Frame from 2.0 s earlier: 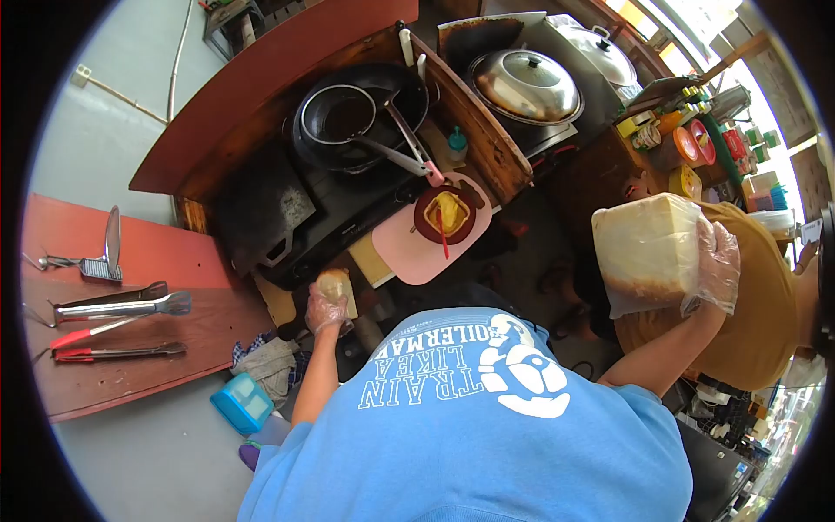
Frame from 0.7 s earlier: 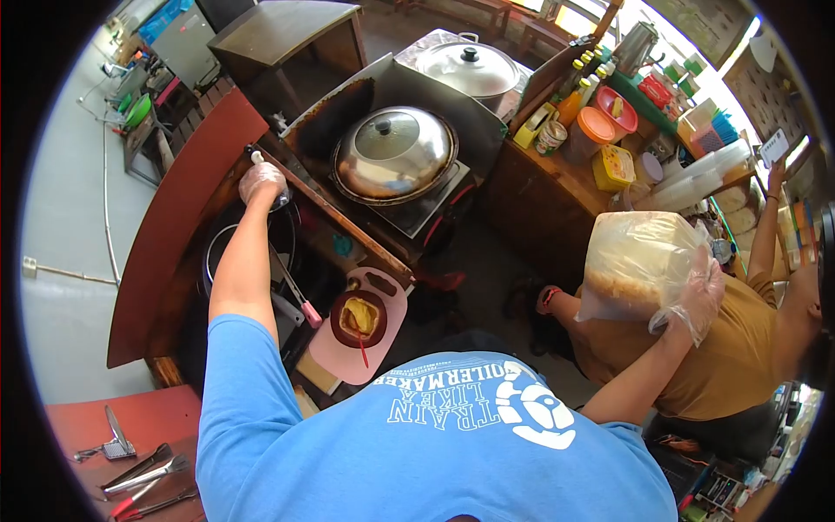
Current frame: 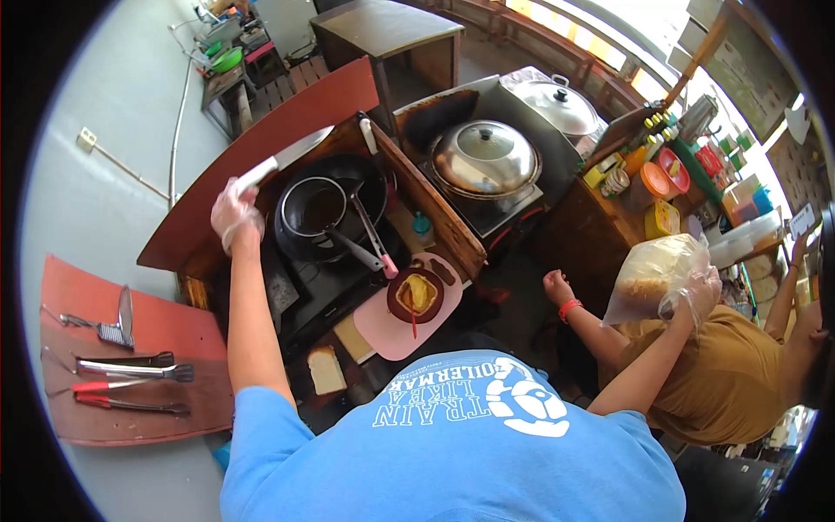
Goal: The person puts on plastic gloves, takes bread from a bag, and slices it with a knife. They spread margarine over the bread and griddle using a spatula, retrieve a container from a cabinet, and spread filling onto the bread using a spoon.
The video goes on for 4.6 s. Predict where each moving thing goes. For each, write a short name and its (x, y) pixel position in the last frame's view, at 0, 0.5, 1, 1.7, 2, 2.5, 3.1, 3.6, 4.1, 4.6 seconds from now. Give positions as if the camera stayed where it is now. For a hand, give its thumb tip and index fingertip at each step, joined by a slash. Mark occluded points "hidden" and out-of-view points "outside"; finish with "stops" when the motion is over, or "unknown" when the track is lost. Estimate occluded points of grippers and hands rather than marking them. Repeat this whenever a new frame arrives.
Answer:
bread loaf in clear plastic bag: (658, 277) (630, 273) (637, 273) (659, 264) (695, 262) hidden hidden hidden hidden hidden
white-handled kitchen knife: (280, 159) (221, 282) (210, 279) (248, 322) (256, 330) (317, 376) (309, 375) (302, 391) (317, 396) (315, 389)
left hand: (231, 180)/(239, 182) (195, 335)/(202, 328) (219, 333)/(221, 316) (289, 360)/(285, 353) (292, 361)/(292, 357) (330, 394)/(315, 393) (337, 390)/(333, 395) (324, 406)/(326, 411) (334, 415)/(336, 421) (334, 410)/(326, 408)
right hand: (659, 241)/(665, 238) (516, 292)/(529, 286) (548, 296)/(559, 293) (597, 267)/(608, 264) (701, 207)/(713, 216) (350, 402)/(348, 386) (336, 373)/(348, 367) (324, 386)/(336, 375) (321, 388)/(334, 382) (319, 389)/(329, 385)

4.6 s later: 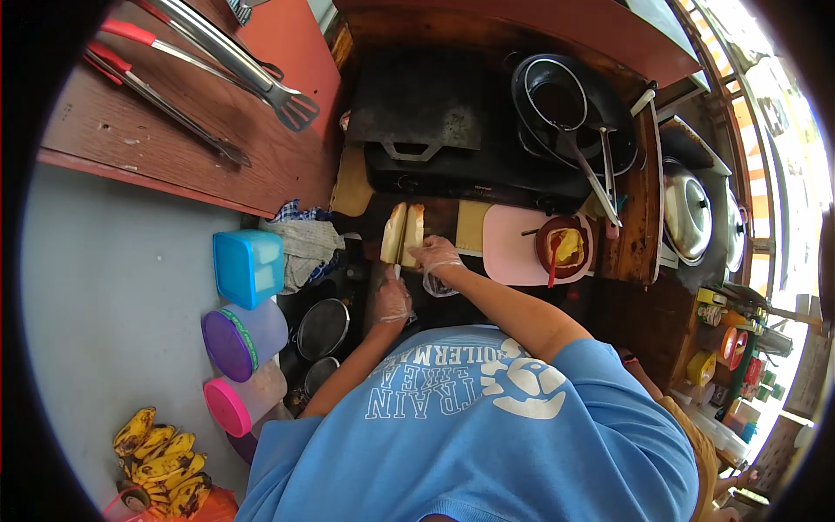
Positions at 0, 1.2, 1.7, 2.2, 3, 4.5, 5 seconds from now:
white-handled kitchen knife: (401, 244) (387, 241) (347, 199) (358, 206) stops
small red spatula: (553, 266) (553, 266) (553, 266) (553, 266) (563, 245) (562, 257) (568, 251)
left hand: (404, 281)/(394, 271) (389, 280)/(381, 267) (351, 220)/(347, 207) (510, 267)/(516, 248) (575, 238)/(568, 237) (569, 260)/(565, 259) (580, 255)/(574, 256)
right hand: (409, 249)/(418, 251) (443, 251)/(447, 246) (430, 285)/(425, 268) (551, 324)/(550, 326) (591, 336)/(590, 340) (588, 330)/(587, 331) (586, 331)/(585, 333)

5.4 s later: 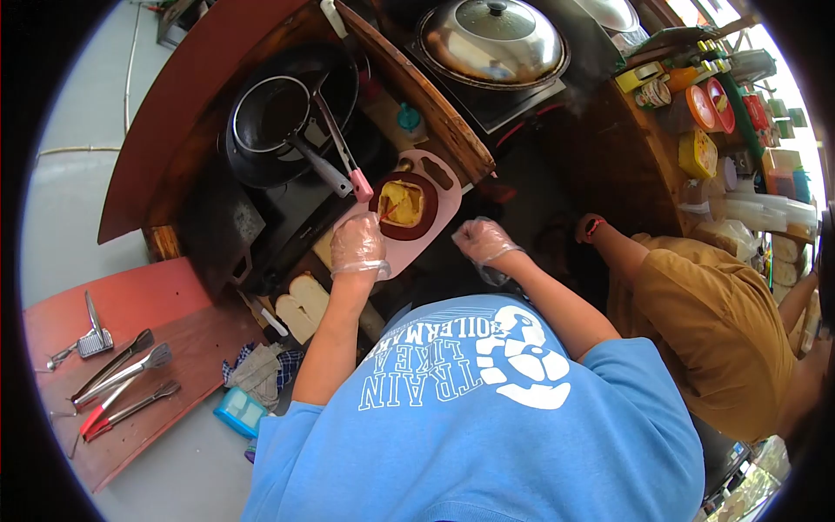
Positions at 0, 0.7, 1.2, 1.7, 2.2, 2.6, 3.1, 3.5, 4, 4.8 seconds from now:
small red spatula: (381, 211) (390, 219) (402, 209) (393, 209) (403, 215) (402, 215) (400, 217) (388, 216) (392, 211) (386, 221)
left hand: (372, 225)/(373, 228) (379, 236)/(378, 236) (392, 223)/(387, 231) (381, 224)/(380, 223) (387, 226)/(384, 229) (388, 222)/(386, 224) (384, 225)/(381, 226) (377, 224)/(375, 226) (381, 217)/(379, 222) (381, 233)/(382, 227)
right hand: (457, 240)/(465, 246) (422, 229)/(428, 240) (432, 236)/(432, 231) (427, 236)/(431, 229) (421, 223)/(431, 226) stops

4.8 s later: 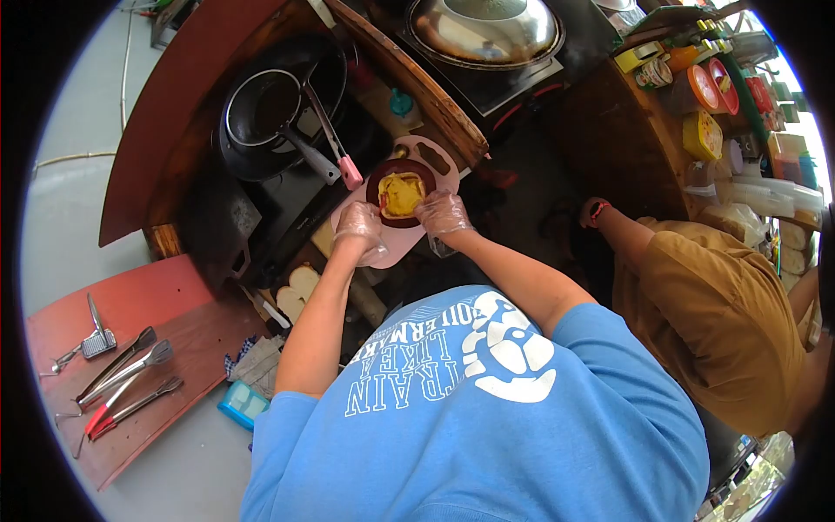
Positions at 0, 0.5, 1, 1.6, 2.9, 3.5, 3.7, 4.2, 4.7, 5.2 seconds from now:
small red spatula: (382, 209) (393, 209) (402, 207) hidden hidden (382, 215) (375, 213) (317, 276) (296, 304) (304, 309)
left hand: (377, 221)/(378, 215) (379, 220)/(377, 217) (382, 215)/(379, 217) (368, 212)/(369, 209) (375, 210)/(374, 212) (357, 220)/(362, 213) (356, 227)/(358, 219) (314, 301)/(318, 292) (292, 329)/(293, 318) (296, 330)/(298, 322)
right hand: (421, 214)/(427, 214) (424, 214)/(429, 212) (427, 208)/(431, 208) (425, 208)/(430, 209) (424, 208)/(428, 207) (423, 199)/(427, 208) (427, 197)/(431, 211) (401, 237)/(401, 242) (337, 314)/(345, 314) (335, 297)/(338, 302)

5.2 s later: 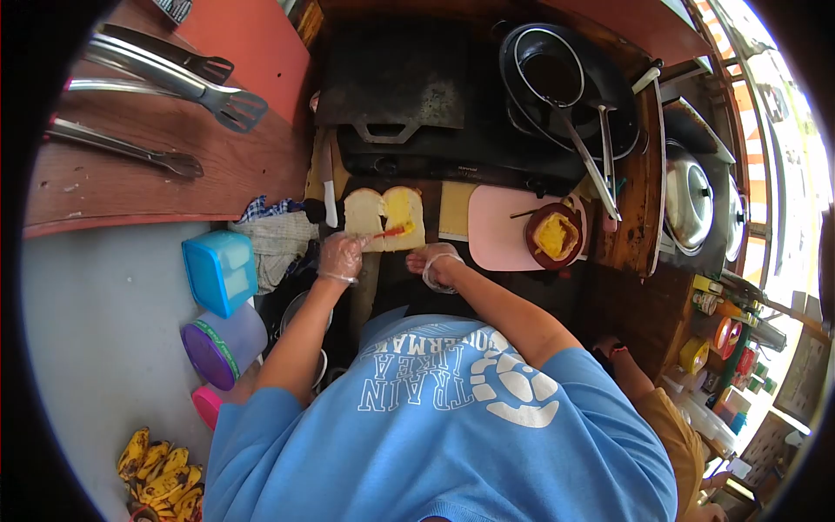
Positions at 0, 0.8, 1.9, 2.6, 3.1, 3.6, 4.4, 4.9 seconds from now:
small red spatula: (389, 234) (393, 231) (398, 245) (378, 220) (398, 230) (394, 234) (406, 231) (366, 217)
left hand: (359, 243)/(368, 238) (363, 237)/(374, 233) (374, 255)/(375, 248) (363, 243)/(369, 234) (379, 247)/(383, 245) (376, 253)/(383, 248) (379, 245)/(383, 241) (357, 243)/(353, 239)
right hand: (413, 247)/(411, 254) (419, 250)/(418, 257) (429, 251)/(426, 254) (426, 247)/(426, 243) stops

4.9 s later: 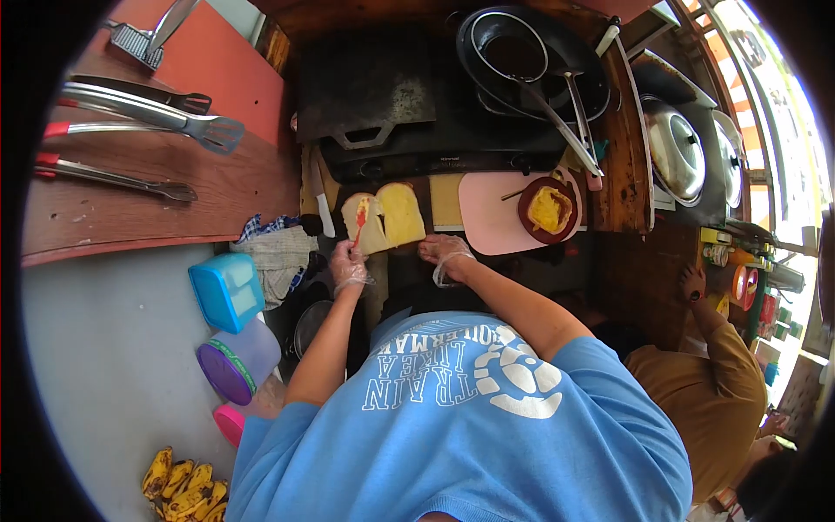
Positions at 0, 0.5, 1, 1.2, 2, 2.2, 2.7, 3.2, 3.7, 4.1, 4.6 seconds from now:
small red spatula: (360, 222) (372, 233) (376, 238) (366, 238) (351, 210) (359, 217) (356, 227) (353, 223) (493, 214) (560, 214) (558, 204)
left hand: (355, 249)/(351, 245) (364, 259)/(362, 257) (368, 266)/(367, 265) (361, 263)/(361, 262) (341, 235)/(338, 234) (354, 238)/(352, 238) (351, 249)/(347, 251) (346, 247)/(342, 248) (474, 231)/(470, 226) (552, 209)/(544, 206) (550, 210)/(543, 208)
right hand: (423, 246)/(422, 238) (426, 244)/(425, 238) (425, 245)/(425, 238) (426, 245)/(426, 238) (426, 246)/(426, 239) (428, 247)/(427, 239) (432, 249)/(432, 239) (446, 255)/(446, 244) (496, 258)/(491, 258) (542, 276)/(535, 275) (565, 292)/(561, 293)

